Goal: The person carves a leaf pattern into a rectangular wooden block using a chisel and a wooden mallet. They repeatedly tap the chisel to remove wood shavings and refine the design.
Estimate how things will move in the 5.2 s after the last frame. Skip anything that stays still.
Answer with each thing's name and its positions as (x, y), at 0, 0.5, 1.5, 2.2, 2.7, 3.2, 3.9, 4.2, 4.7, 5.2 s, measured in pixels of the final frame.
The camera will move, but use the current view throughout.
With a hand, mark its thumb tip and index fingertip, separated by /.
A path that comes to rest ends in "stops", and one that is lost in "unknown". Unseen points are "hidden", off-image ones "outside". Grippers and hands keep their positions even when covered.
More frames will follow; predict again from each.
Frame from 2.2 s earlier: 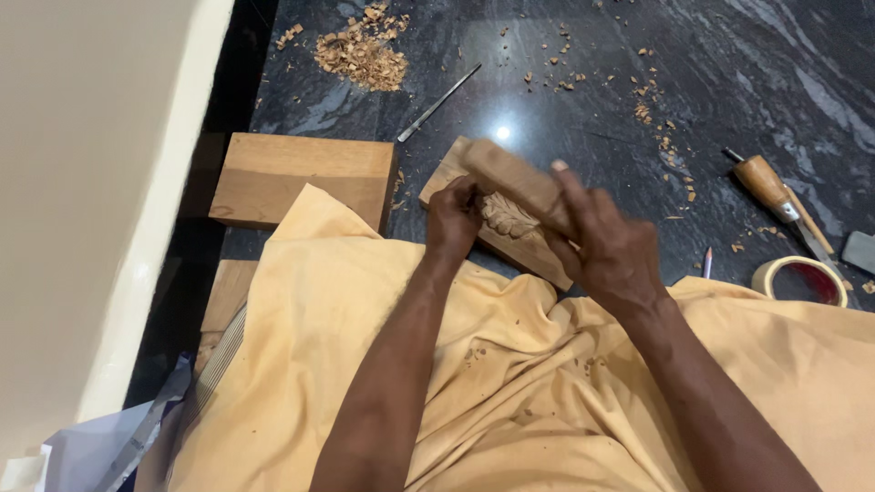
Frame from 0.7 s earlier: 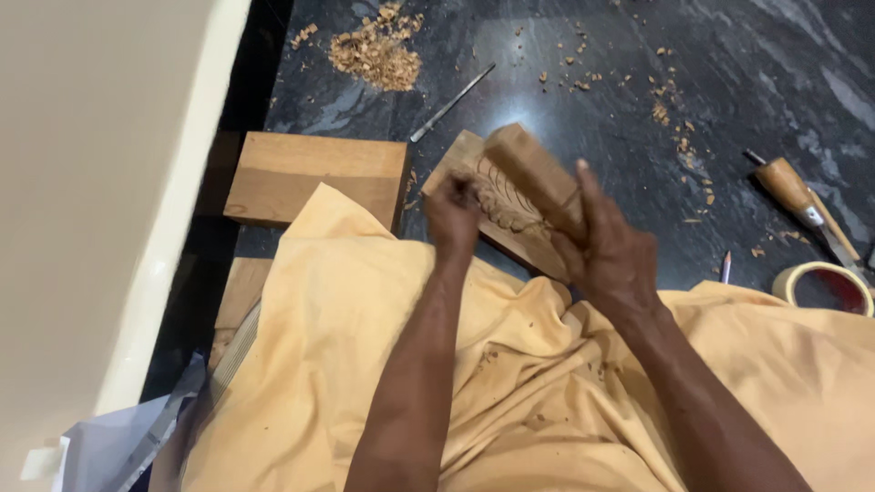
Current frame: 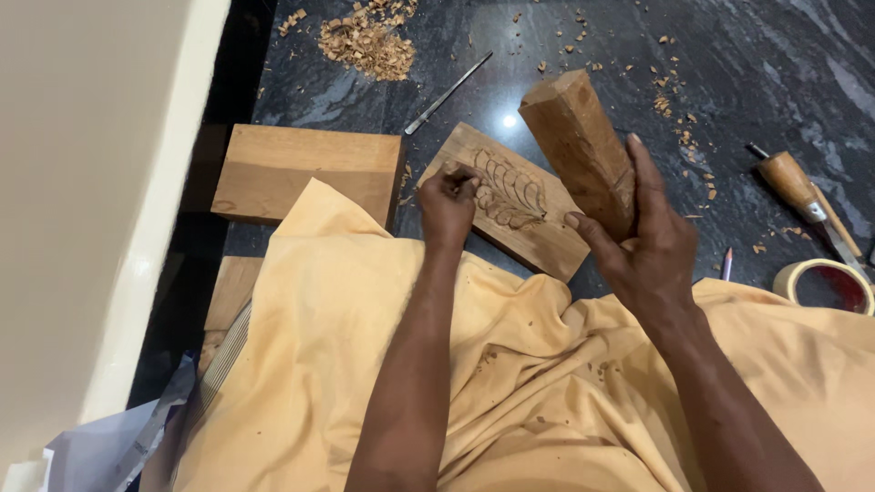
wooden block mallet: (585, 157) (556, 166) (558, 161) (525, 185) (588, 148) (518, 190) (538, 208) (540, 209) (547, 205) (568, 209)
small wood-handled chisel: (458, 175) (444, 173) (445, 176) (474, 183) (460, 179) (473, 183) (414, 166) (428, 148) (395, 117) (438, 141)
wooden block with carved leaf pattern: (509, 201) (509, 201) (509, 201) (509, 201) (509, 201) (509, 201) (497, 198) (491, 197) (487, 188) (504, 203)
left hand: (474, 181)/(476, 174) (470, 180)/(469, 173) (470, 185)/(470, 179) (481, 187)/(483, 184) (473, 188)/(481, 182) (478, 190)/(483, 179) (438, 167)/(436, 165) (431, 156)/(427, 145) (414, 127)/(417, 124) (440, 149)/(434, 157)
right hand: (568, 218)/(637, 137) (552, 227)/(603, 148) (553, 229)/(607, 148) (546, 238)/(575, 158) (568, 214)/(637, 130) (543, 244)/(563, 170) (548, 250)/(573, 209) (553, 249)/(576, 216) (558, 247)/(581, 212) (571, 255)/(601, 207)

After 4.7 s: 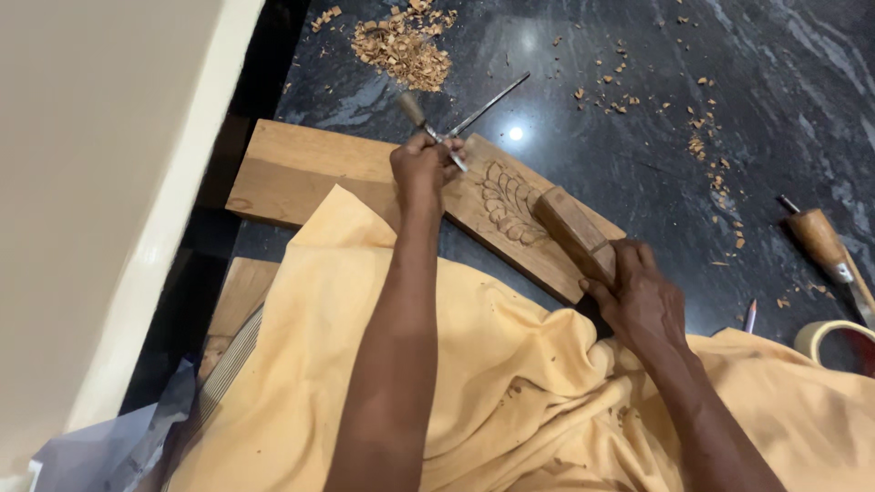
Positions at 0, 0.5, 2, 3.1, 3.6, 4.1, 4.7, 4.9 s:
wooden block mallet: (578, 238) (597, 243) (616, 266) (611, 270) (645, 143) (641, 194) (802, 274) (796, 274)
small wood-handled chisel: (431, 131) (470, 159) (427, 201) (518, 180) (491, 179) (505, 171) (540, 183) (573, 169)
wooden block with carved leaf pattern: (522, 216) (535, 231) (542, 272) (555, 226) (541, 216) (543, 239) (566, 239) (566, 239)
left hand: (449, 143)/(453, 140) (471, 168)/(463, 174) (447, 215)/(449, 219) (512, 198)/(519, 200) (494, 193)/(494, 203) (503, 185)/(511, 189) (549, 202)/(553, 188) (582, 187)/(588, 178)
right hand: (586, 282)/(612, 249) (596, 291)/(631, 245) (602, 316)/(642, 266) (592, 307)/(603, 307) (618, 178)/(640, 168) (619, 236)/(643, 213) (775, 292)/(771, 270) (770, 285)/(765, 273)

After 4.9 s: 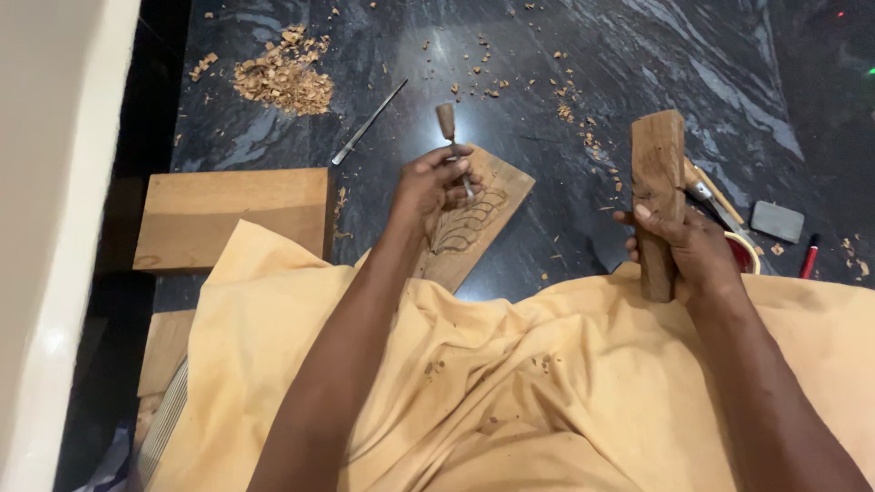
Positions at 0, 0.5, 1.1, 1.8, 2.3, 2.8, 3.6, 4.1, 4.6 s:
wooden block mallet: (659, 198) (639, 188) (628, 187) (627, 191) (616, 194) (607, 206) (599, 208) stops
small wood-handled chisel: (454, 148) (493, 138) (504, 148) (495, 139) (382, 128) (335, 168) (344, 167) (352, 166) (354, 165)
left hand: (466, 163)/(471, 153) (495, 160)/(502, 141) (498, 172)/(501, 167) (491, 160)/(495, 156) (392, 143)/(395, 137) (357, 177)/(353, 174) (364, 173)/(363, 172) (376, 178)/(370, 172) (379, 177)/(372, 171)
right hand: (641, 213)/(638, 203) (622, 206)/(620, 196) (611, 207)/(610, 196) (610, 209)/(610, 200) (599, 213)/(603, 203) (589, 228)/(594, 219) stops

